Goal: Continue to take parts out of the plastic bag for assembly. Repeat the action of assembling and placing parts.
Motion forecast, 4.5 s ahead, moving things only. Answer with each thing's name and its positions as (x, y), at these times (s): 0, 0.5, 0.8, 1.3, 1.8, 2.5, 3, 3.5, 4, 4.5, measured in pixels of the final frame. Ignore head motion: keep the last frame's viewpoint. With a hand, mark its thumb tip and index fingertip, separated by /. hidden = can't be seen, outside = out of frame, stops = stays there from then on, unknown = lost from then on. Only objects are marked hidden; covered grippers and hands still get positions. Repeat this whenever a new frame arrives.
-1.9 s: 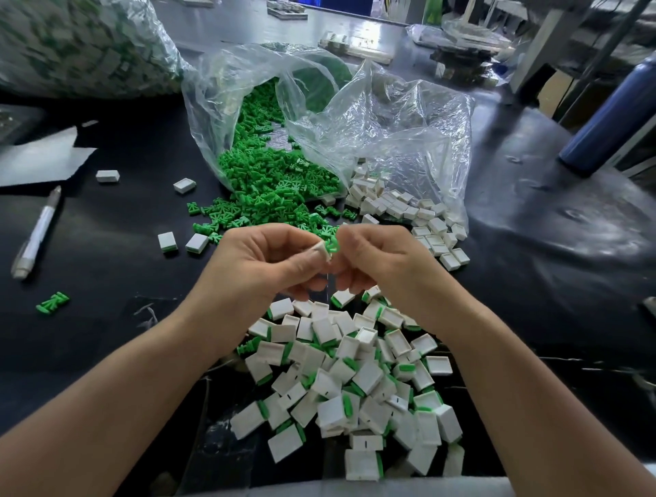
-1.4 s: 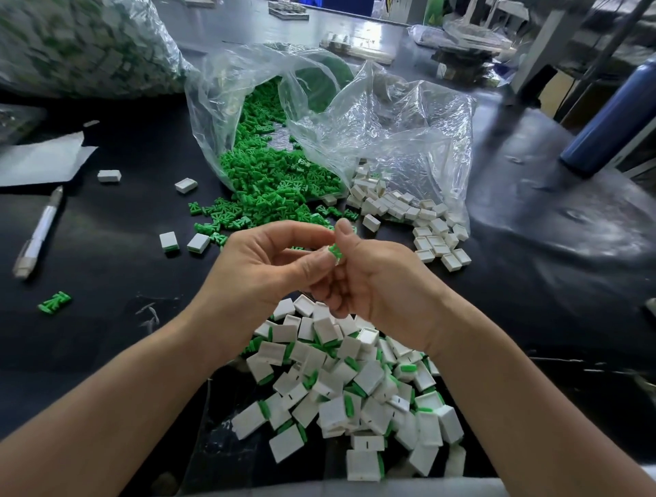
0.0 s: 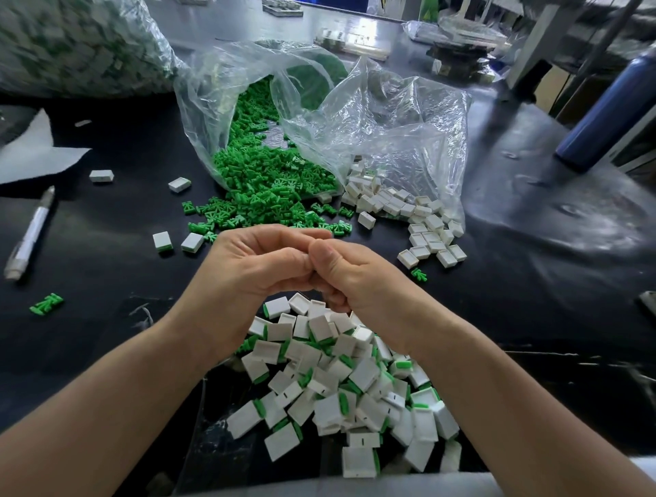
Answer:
white rectangular plastic housing: (366, 220) (366, 220) (366, 220) (366, 220) (366, 220) (368, 227) (341, 235) (312, 262) (300, 250) (302, 253)
left hand: (316, 265)/(338, 259) (311, 267)/(330, 266) (311, 261)/(334, 263) (314, 251)/(329, 251) (345, 288)/(335, 271) (303, 235)/(318, 245) (308, 253)/(309, 228) (325, 269)/(322, 257) (298, 259)/(309, 243) (302, 264)/(310, 249)
right hand: (300, 243)/(297, 277) (299, 242)/(301, 275) (306, 232)/(299, 285) (328, 214)/(318, 270) (342, 220)/(341, 254) (368, 230)/(357, 212) (341, 236)/(339, 222) (313, 263)/(324, 255) (336, 244)/(331, 205) (352, 251)/(340, 236)

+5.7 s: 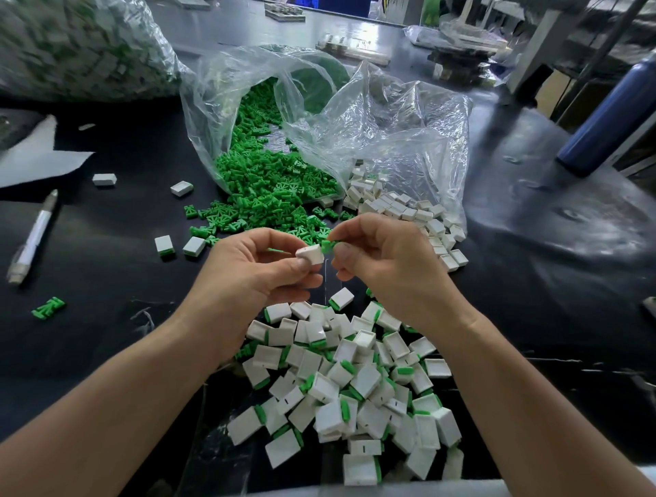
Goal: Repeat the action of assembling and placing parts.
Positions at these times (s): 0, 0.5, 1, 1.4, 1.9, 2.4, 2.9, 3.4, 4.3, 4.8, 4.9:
white rectangular plastic housing: (310, 255) (312, 261) (312, 260) (311, 259) (313, 278) (312, 282) (315, 274) (312, 272) (318, 269) (323, 267) (323, 266)
small green plastic insert: (327, 246) (327, 261) (323, 257) (322, 255) (321, 276) (322, 275) (322, 273) (323, 269) (324, 260) (322, 251) (325, 251)
left hand: (313, 266)/(309, 251) (317, 270)/(312, 258) (325, 271)/(322, 260) (324, 271)/(323, 261) (324, 288)/(322, 289) (324, 296)/(323, 295) (328, 288)/(325, 283) (328, 290)/(323, 284) (331, 275)/(339, 259) (341, 280)/(344, 261) (328, 266)/(346, 261)
right hand: (328, 247)/(325, 243) (325, 258)/(325, 257) (319, 253)/(323, 264) (318, 249)/(326, 270) (321, 264)/(335, 279) (317, 272)/(331, 282) (323, 266)/(339, 284) (318, 264)/(332, 283) (315, 230)/(311, 290) stops

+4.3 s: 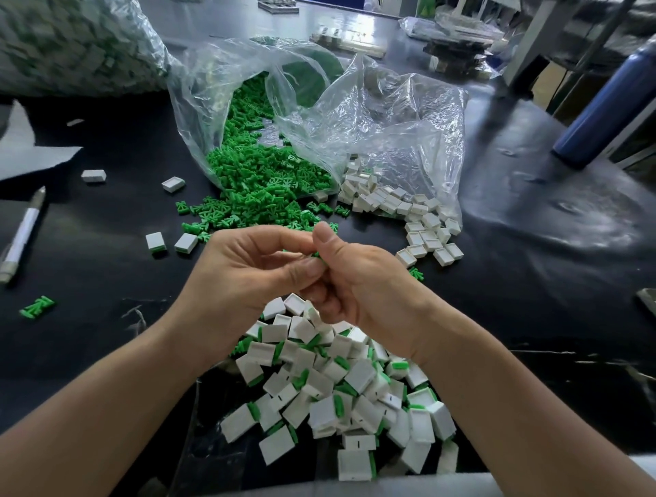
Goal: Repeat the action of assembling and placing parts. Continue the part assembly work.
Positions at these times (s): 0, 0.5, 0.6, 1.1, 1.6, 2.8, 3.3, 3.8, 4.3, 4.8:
white rectangular plastic housing: (311, 264) (315, 262) (316, 261) (313, 265) hidden (301, 265) (316, 262) (326, 268) (322, 342) (322, 342)
small green plastic insert: (317, 255) (314, 246) (318, 246) (313, 252) hidden hidden (322, 247) (331, 258) hidden hidden
left hand: (323, 270)/(332, 254) (333, 275)/(336, 256) (320, 261)/(339, 256) (310, 261)/(330, 253) (308, 270)/(330, 268) (304, 266)/(325, 260) (319, 254)/(343, 245) (336, 290)/(336, 261) (306, 244)/(327, 253) (313, 249)/(330, 263)
right hand: (307, 225)/(303, 285) (309, 225)/(301, 286) (307, 227)/(303, 284) (308, 229)/(303, 288) (294, 235)/(286, 276) (294, 236)/(297, 274) (318, 212)/(317, 287) (349, 220)/(355, 250) (414, 231)/(407, 231) (406, 232)/(388, 221)

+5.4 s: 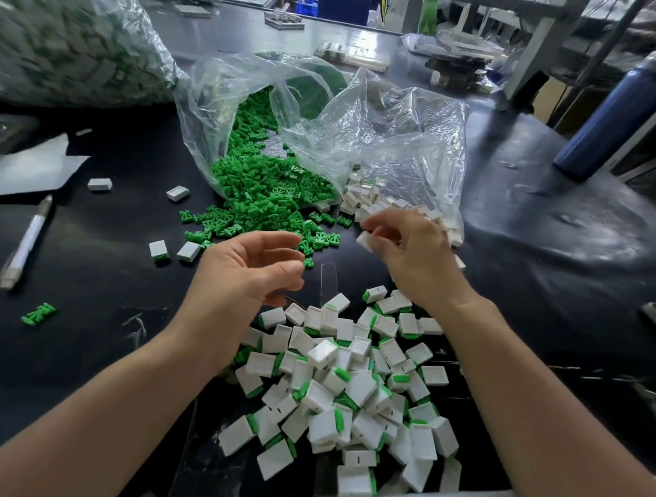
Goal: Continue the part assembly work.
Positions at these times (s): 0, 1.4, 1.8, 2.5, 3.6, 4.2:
white rectangular plastic housing: (366, 241) (297, 260) (306, 267) (310, 269) (313, 265) (320, 267)
small green plastic insert: hidden (336, 255) (318, 262) (319, 265) (322, 260) (326, 263)
left hand: (302, 266)/(306, 241) (306, 269)/(299, 256) (314, 275)/(309, 263) (317, 277)/(315, 268) (322, 281)/(325, 272) (332, 279)/(340, 267)
right hand: (364, 234)/(359, 224) (337, 251)/(331, 245) (317, 257)/(323, 242) (316, 258)/(313, 262) (310, 262)/(330, 287) (324, 231)/(303, 296)

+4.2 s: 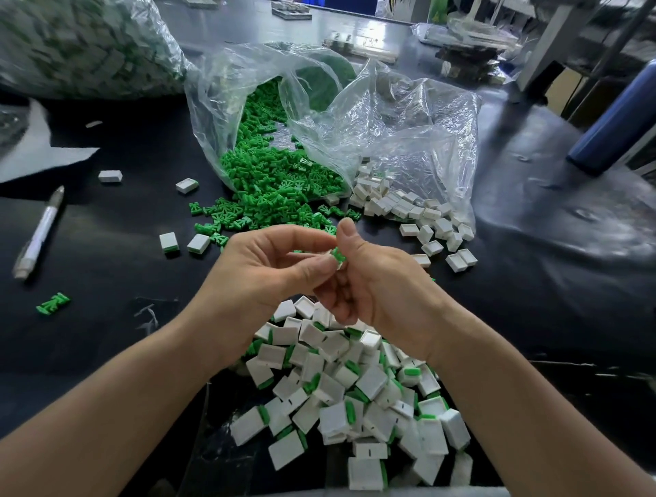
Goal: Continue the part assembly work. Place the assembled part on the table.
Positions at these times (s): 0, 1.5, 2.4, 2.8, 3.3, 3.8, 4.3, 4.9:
white rectangular plastic housing: hidden (407, 266) (407, 266) (407, 266) (407, 266) (407, 265) (340, 270) (326, 246)
left hand: (344, 272)/(352, 260) (343, 284)/(353, 270) (336, 281)/(342, 269) (329, 259)/(344, 253) (340, 260)/(346, 269) (323, 253)/(337, 264) (345, 278)/(351, 247) (339, 252)/(339, 244)
right hand: (337, 223)/(314, 289) (316, 239)/(291, 264) (310, 242)/(288, 259) (346, 213)/(333, 293) (407, 232)/(401, 229) (393, 257)/(395, 253) (330, 251)/(331, 255) (343, 240)/(335, 235)

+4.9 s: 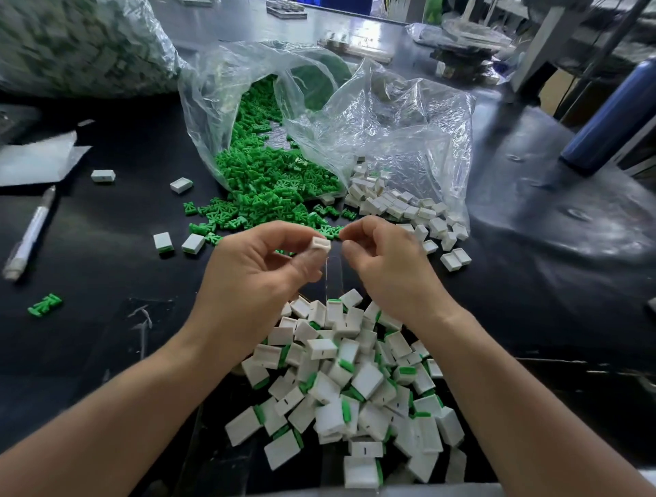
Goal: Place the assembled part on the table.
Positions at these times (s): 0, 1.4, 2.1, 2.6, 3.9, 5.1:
white rectangular plastic housing: (320, 246) (318, 258) (315, 264) (316, 261) (321, 260) hidden
small green plastic insert: hidden (330, 246) (325, 259) (325, 255) (335, 249) (330, 254)
left hand: (334, 252)/(334, 243) (324, 264)/(328, 255) (326, 263)/(327, 261) (326, 263)/(330, 254) (331, 268)/(342, 259) (335, 274)/(344, 260)
right hand: (339, 240)/(330, 235) (332, 242)/(327, 236) (326, 252)/(318, 253) (323, 241)/(328, 273) (340, 216)/(306, 293) (323, 229)/(284, 283)

